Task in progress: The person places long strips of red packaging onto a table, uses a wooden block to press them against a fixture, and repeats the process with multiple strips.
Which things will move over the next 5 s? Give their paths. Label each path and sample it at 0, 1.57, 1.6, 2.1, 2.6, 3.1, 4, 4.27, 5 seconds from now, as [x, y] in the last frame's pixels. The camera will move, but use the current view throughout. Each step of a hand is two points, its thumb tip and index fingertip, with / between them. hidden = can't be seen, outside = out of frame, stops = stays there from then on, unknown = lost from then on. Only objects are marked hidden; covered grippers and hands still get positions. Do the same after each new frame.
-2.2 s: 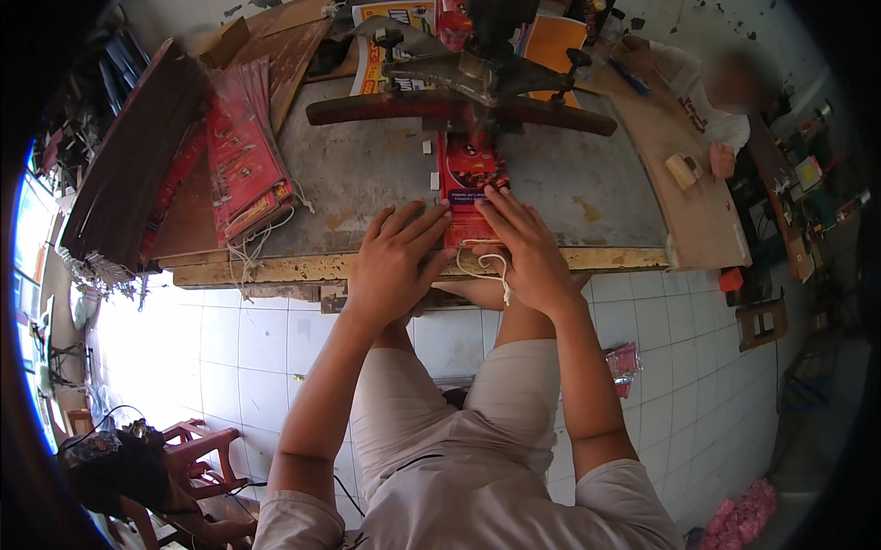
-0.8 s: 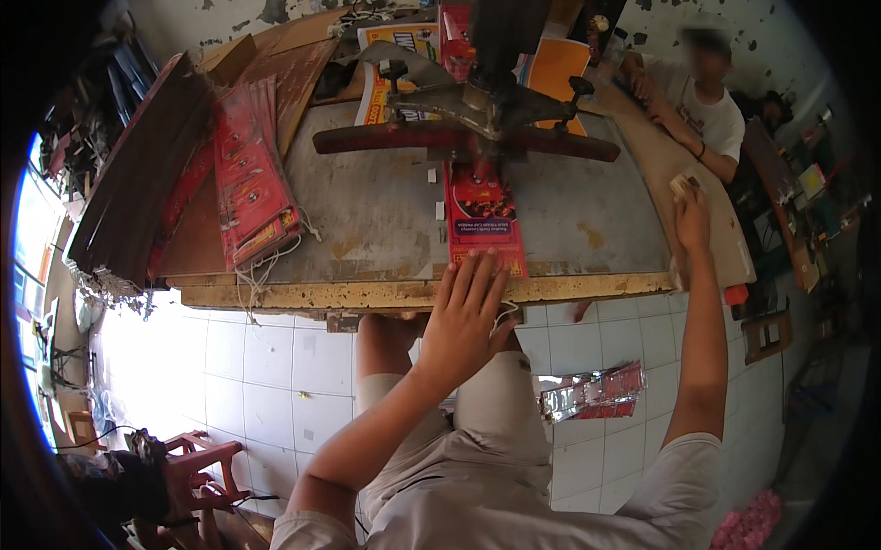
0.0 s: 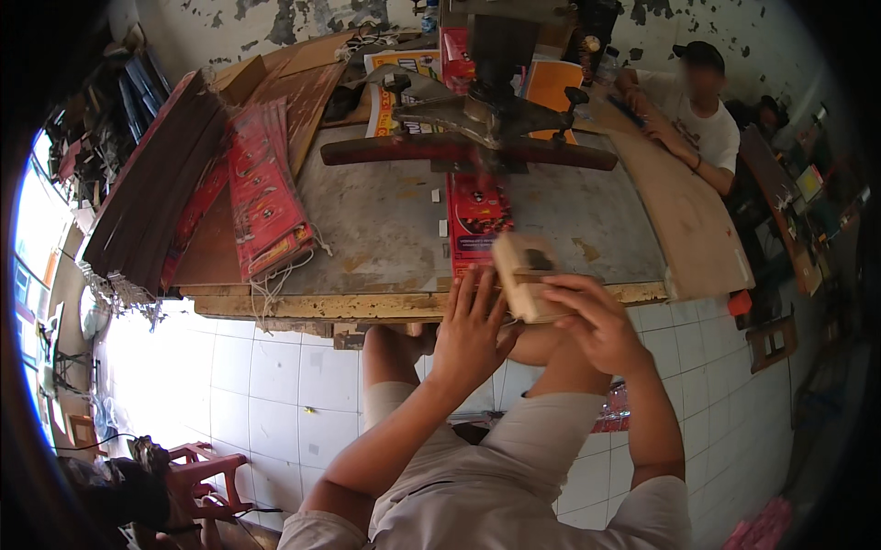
long red packaging strip: [479, 213] [478, 193] [479, 194] [481, 213] [481, 213] [481, 213] [481, 213] [484, 216] [529, 217]
wooden block: [527, 275] [479, 212] [480, 213] [657, 216] [685, 199] stops
left hand: [518, 329]/[506, 284] [518, 331]/[513, 283] [517, 333]/[513, 287] [414, 331]/[395, 307] [413, 329]/[391, 307] [410, 329]/[385, 309] [402, 330]/[377, 310] [402, 329]/[378, 310] [408, 323]/[387, 298]
right hand: [559, 317]/[546, 288] [497, 238]/[499, 212] [499, 243]/[500, 216] [662, 236]/[666, 223] [679, 226]/[688, 212] [676, 226]/[684, 215] [511, 313]/[518, 275] [473, 314]/[483, 271] [565, 305]/[549, 274]

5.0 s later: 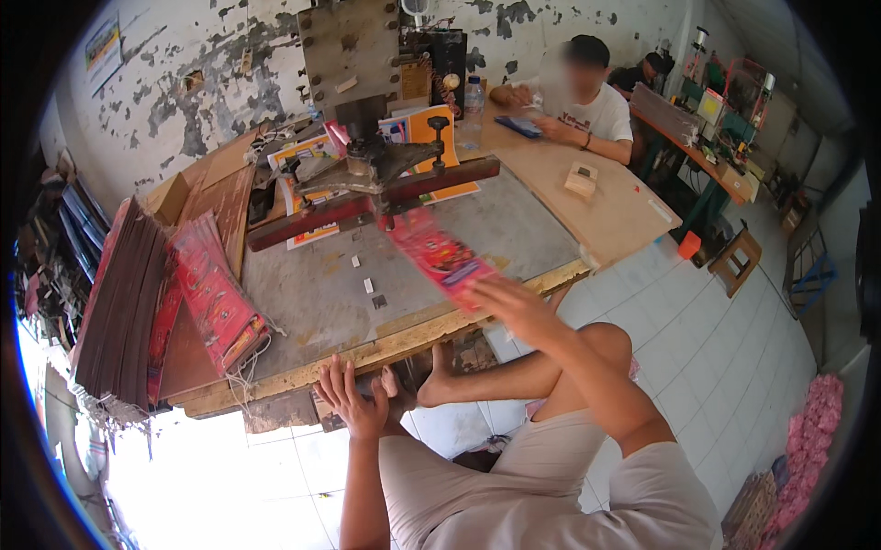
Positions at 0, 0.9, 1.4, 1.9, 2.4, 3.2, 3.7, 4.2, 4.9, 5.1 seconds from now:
long red packaging strip: [438, 254] [574, 347] [612, 374] stops
long red packaging strip: hidden hidden hidden hidden [134, 234] [75, 266] [87, 226] [111, 307] [580, 332] [503, 361]
left hand: [371, 380]/[344, 363] [229, 350]/[219, 332] [235, 343]/[229, 327] [240, 333]/[229, 322] [142, 283]/[136, 276] unknown
right hand: [496, 315]/[470, 295] [691, 385]/[690, 377] [536, 444]/[536, 435] [520, 407]/[517, 394] [479, 409]/[472, 392] [393, 463]/[376, 447] [412, 477]/[394, 459] [402, 358]/[421, 267] [694, 424]/[687, 405] [594, 456]/[580, 446]

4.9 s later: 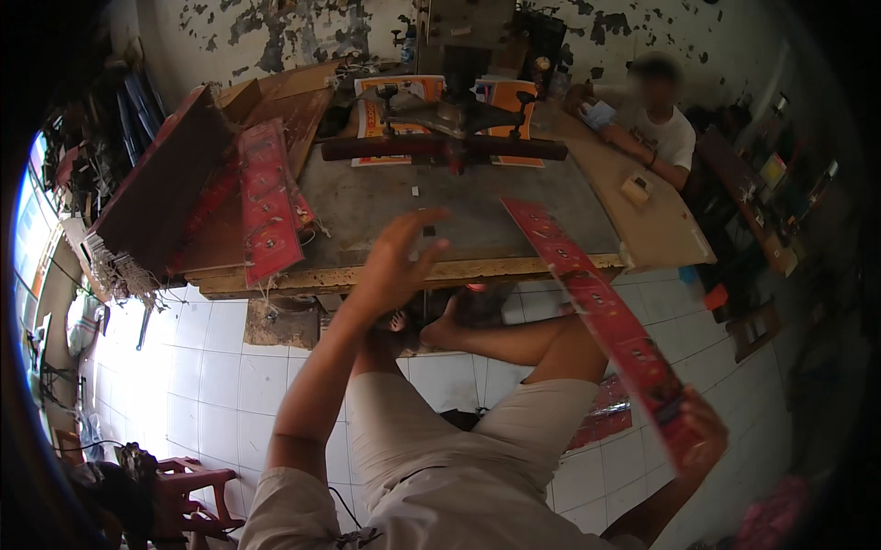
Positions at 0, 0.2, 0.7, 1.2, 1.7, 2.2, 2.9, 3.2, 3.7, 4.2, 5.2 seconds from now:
wooden block: [636, 188] [636, 188] [636, 188] [636, 188] [636, 188] [636, 188] [636, 188] [636, 187] [630, 195] [478, 237] [449, 201]
long red packaging strip: [606, 313] [528, 319] [468, 306] stops
left hand: [441, 246]/[440, 214] [476, 278]/[476, 242] [450, 289]/[454, 254] [446, 288]/[453, 253] [441, 290]/[454, 253] [437, 296]/[455, 254] [440, 292]/[449, 253] [442, 291]/[442, 249] [445, 288]/[441, 247] [441, 289]/[438, 249] [444, 296]/[440, 250]
right hand: [683, 437]/[682, 417] [583, 440]/[574, 424] [539, 408]/[521, 389] [489, 271]/[486, 245] [488, 271]/[482, 244] [491, 271]/[483, 244] [564, 231]/[569, 214] [626, 206]/[631, 188] [632, 208]/[633, 193] [501, 282]/[489, 251] [467, 229]/[455, 206]

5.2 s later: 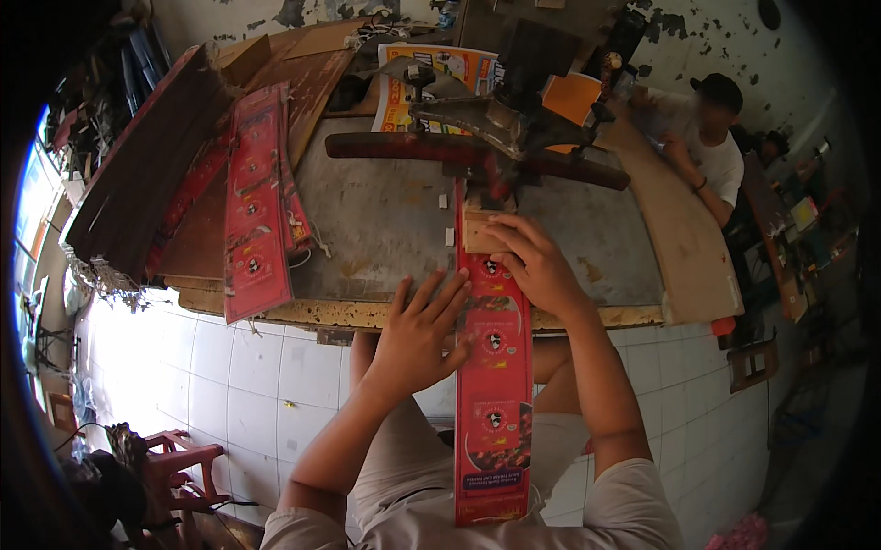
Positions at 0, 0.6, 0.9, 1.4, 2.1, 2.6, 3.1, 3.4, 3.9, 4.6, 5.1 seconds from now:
wooden block: [486, 231] [483, 229] [483, 230] [520, 295] [681, 225] stops
long red packaging strip: [493, 346] [497, 348] [496, 347] [489, 350] [489, 350] [489, 350] [489, 350] [491, 347] [494, 301] [488, 283] [490, 286]
left hand: [462, 338]/[464, 284] [466, 337]/[466, 284] [465, 336]/[465, 283] [442, 349]/[441, 306] [435, 345]/[431, 316] [436, 346]/[433, 317] [446, 352]/[439, 315] [468, 375]/[454, 340] [469, 351]/[465, 309] [461, 341]/[467, 303] [459, 340]/[467, 304]
right hand: [499, 256]/[489, 228] [496, 253]/[492, 223] [496, 250]/[496, 223] [532, 324]/[532, 301] [671, 249]/[684, 229] [672, 250]/[686, 231] [633, 280]/[645, 257] [518, 331]/[523, 283] [505, 289]/[514, 242] [507, 279]/[517, 237] [510, 292]/[519, 251]

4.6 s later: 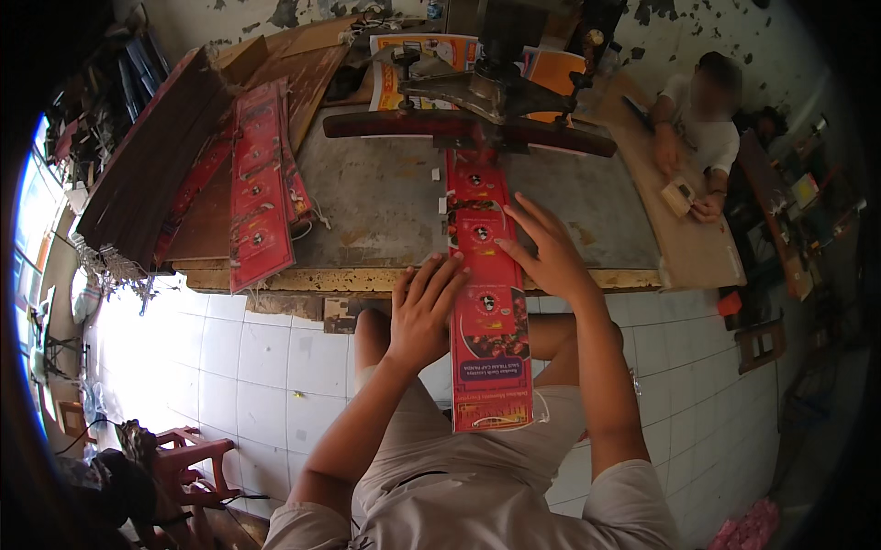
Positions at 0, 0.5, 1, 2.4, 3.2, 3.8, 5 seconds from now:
wooden block: [679, 195] [679, 195] [679, 195] [679, 195] [679, 195] [677, 181] [502, 225]
long red packaging strip: [485, 250] [486, 254] [485, 255] [483, 253] [487, 252] [484, 253] [489, 280]
right hand: [503, 246]/[511, 207] [506, 259]/[513, 219] [507, 257]/[513, 218] [638, 215]/[647, 199] [646, 211]/[664, 196] [674, 206]/[681, 188] [524, 272]/[513, 250]

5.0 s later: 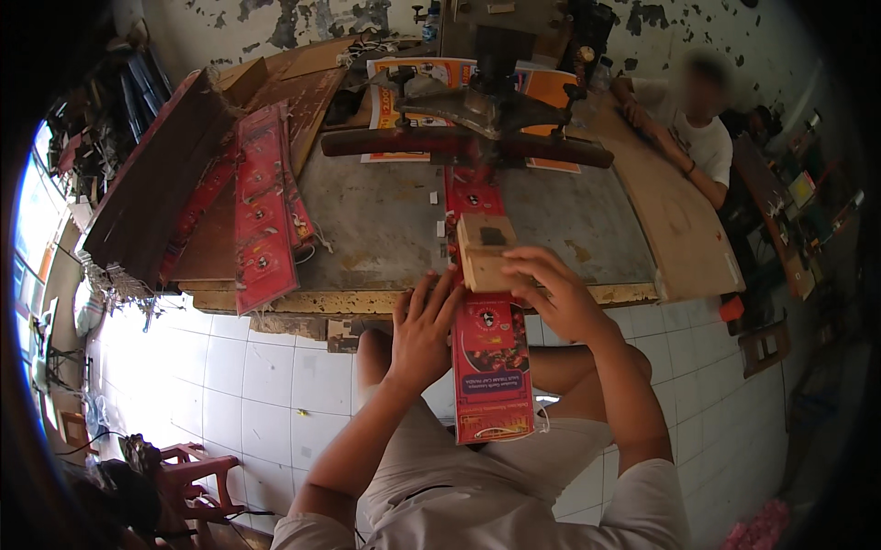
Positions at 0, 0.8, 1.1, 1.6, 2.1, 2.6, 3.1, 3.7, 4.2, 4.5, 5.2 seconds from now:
wooden block: [489, 252] [470, 210] [464, 207] [465, 205] [467, 210] [465, 213] [514, 258] [662, 193] stops
long red packaging strip: [486, 300] [484, 272] [485, 275] [485, 272] [486, 270] [485, 272] [479, 271] [479, 271] [479, 271] [479, 271] [480, 239]
left hand: [445, 328]/[459, 279] [442, 336]/[461, 287] [446, 338]/[462, 290] [434, 332]/[455, 285] [435, 237]/[447, 205] [434, 237]/[445, 201] [414, 309]/[408, 272] [413, 328]/[398, 302] [415, 330]/[403, 303] [423, 331]/[408, 301] [462, 340]/[459, 305]
right hand: [518, 291]/[507, 270] [493, 241]/[486, 222] [493, 244]/[489, 222] [494, 242]/[492, 220] [492, 239]/[492, 220] [492, 239]/[491, 220] [546, 298]/[548, 276] [657, 224]/[669, 209] [660, 227]/[670, 216] [576, 286]/[582, 255] [498, 288]/[501, 242]

